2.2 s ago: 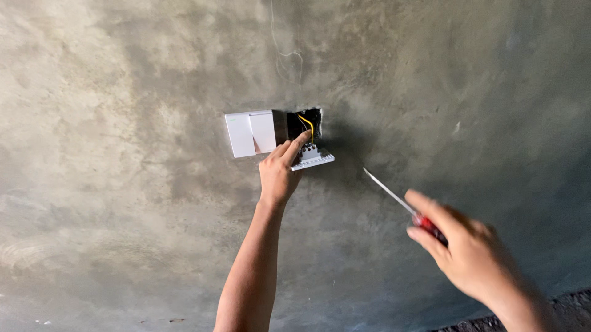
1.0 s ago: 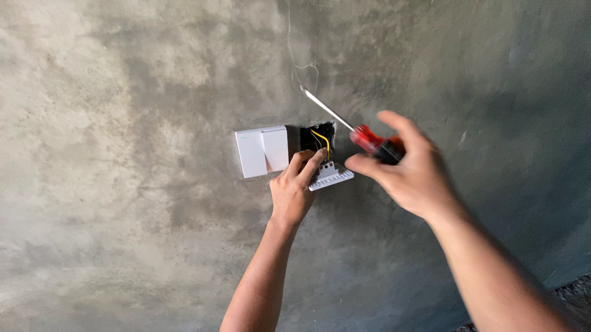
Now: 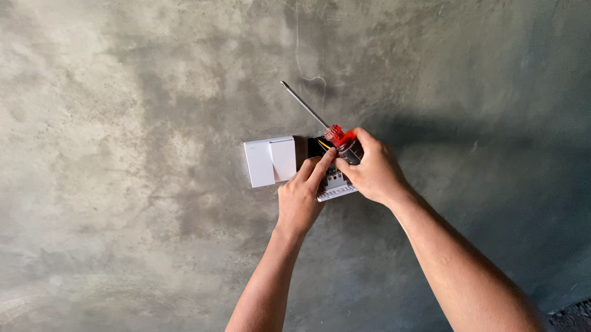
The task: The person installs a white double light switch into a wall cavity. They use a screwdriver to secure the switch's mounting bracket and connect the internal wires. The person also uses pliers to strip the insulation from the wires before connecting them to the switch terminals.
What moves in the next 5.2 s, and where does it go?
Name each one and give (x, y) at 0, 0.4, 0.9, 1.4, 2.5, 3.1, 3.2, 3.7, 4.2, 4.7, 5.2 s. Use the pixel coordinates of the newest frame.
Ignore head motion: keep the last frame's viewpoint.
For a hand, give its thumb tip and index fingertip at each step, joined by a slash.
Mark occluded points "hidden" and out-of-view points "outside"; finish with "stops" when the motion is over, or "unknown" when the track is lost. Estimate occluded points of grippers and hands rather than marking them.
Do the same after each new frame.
red and black screwdriver: (334, 134) (388, 140) (392, 200) (375, 193) (365, 190) (371, 190) (372, 190) (371, 190) (373, 188) (368, 187) (370, 184)
left hand: (322, 187)/(331, 148) (320, 178)/(329, 145) (320, 180)/(328, 145) (321, 179)/(328, 143) (317, 178)/(323, 143) stops
right hand: (336, 161)/(346, 146) (392, 162)/(403, 145) (410, 228)/(407, 196) (400, 226)/(384, 196) (382, 224)/(385, 191) (386, 233)/(393, 192) (388, 226)/(395, 194) (378, 224)/(392, 188) (390, 219)/(400, 182) (373, 216)/(399, 188) (380, 214)/(398, 177)

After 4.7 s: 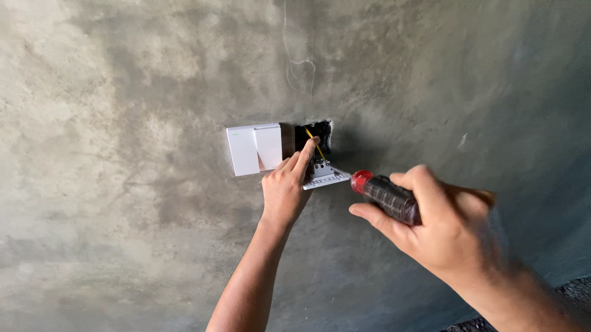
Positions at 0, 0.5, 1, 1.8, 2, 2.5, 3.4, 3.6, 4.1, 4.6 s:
red and black screwdriver: (362, 182) (364, 179) (361, 181) (364, 187) (366, 186) (363, 184) (391, 153) (366, 164) (364, 174) (357, 179)
left hand: (307, 168)/(312, 135) (307, 167)/(312, 136) (306, 169)/(312, 136) (306, 171)/(312, 136) (305, 173)/(314, 137) (309, 174)/(314, 140) (319, 182)/(317, 158) (318, 183)/(317, 159) (320, 178)/(314, 162) (323, 176)/(315, 161)
right hand: (366, 212)/(394, 183) (373, 210)/(394, 172) (374, 218)/(386, 182) (379, 212)/(373, 191) (379, 222)/(383, 194) (374, 215)/(379, 186) (408, 176)/(429, 149) (384, 186)/(402, 156) (380, 202)/(393, 177) (374, 216)/(377, 180)

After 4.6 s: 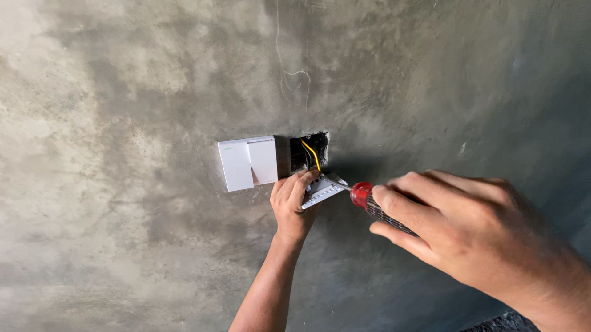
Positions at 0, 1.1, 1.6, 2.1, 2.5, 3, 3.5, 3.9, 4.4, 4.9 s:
red and black screwdriver: (362, 194) (314, 142) (315, 129) (321, 128) (321, 128) (310, 135) (400, 199) (383, 202) (381, 204) (364, 203)
white switch module with terminals: (321, 191) (311, 198) (306, 199) (307, 201) (308, 200) (315, 199) (317, 197) (328, 195) stops
left hand: (322, 187)/(314, 172) (336, 200)/(293, 189) (324, 204)/(281, 189) (325, 207)/(285, 193) (326, 205)/(286, 191) (335, 200)/(305, 196) (321, 201)/(310, 179) (321, 198)/(320, 179) stops
right hand: (382, 234)/(384, 194) (319, 166)/(329, 156) (310, 163)/(318, 155) (315, 164)/(319, 157) (316, 166)/(319, 161) (318, 166)/(321, 158) (430, 213)/(441, 188) (404, 224)/(421, 199) (401, 239)/(410, 210) (384, 247)/(383, 212)

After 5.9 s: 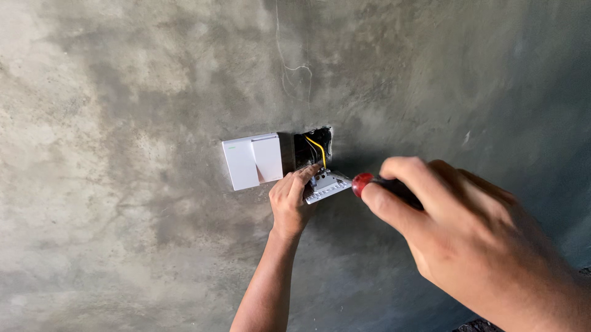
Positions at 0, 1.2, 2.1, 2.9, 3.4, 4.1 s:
red and black screwdriver: (363, 184) (369, 191) (398, 194) (339, 128) (341, 130) (408, 192)
white switch module with terminals: (327, 186) (330, 186) (331, 185) (336, 188) (339, 185) (336, 181)
left hand: (317, 180)/(314, 166) (321, 182)/(318, 166) (322, 181)/(318, 164) (325, 182)/(323, 169) (324, 182)/(330, 145) (319, 174)/(323, 141)
right hand: (392, 215)/(381, 184) (387, 226)/(389, 186) (434, 203)/(433, 176) (332, 157)/(339, 148) (333, 160)/(339, 151) (428, 218)/(434, 187)

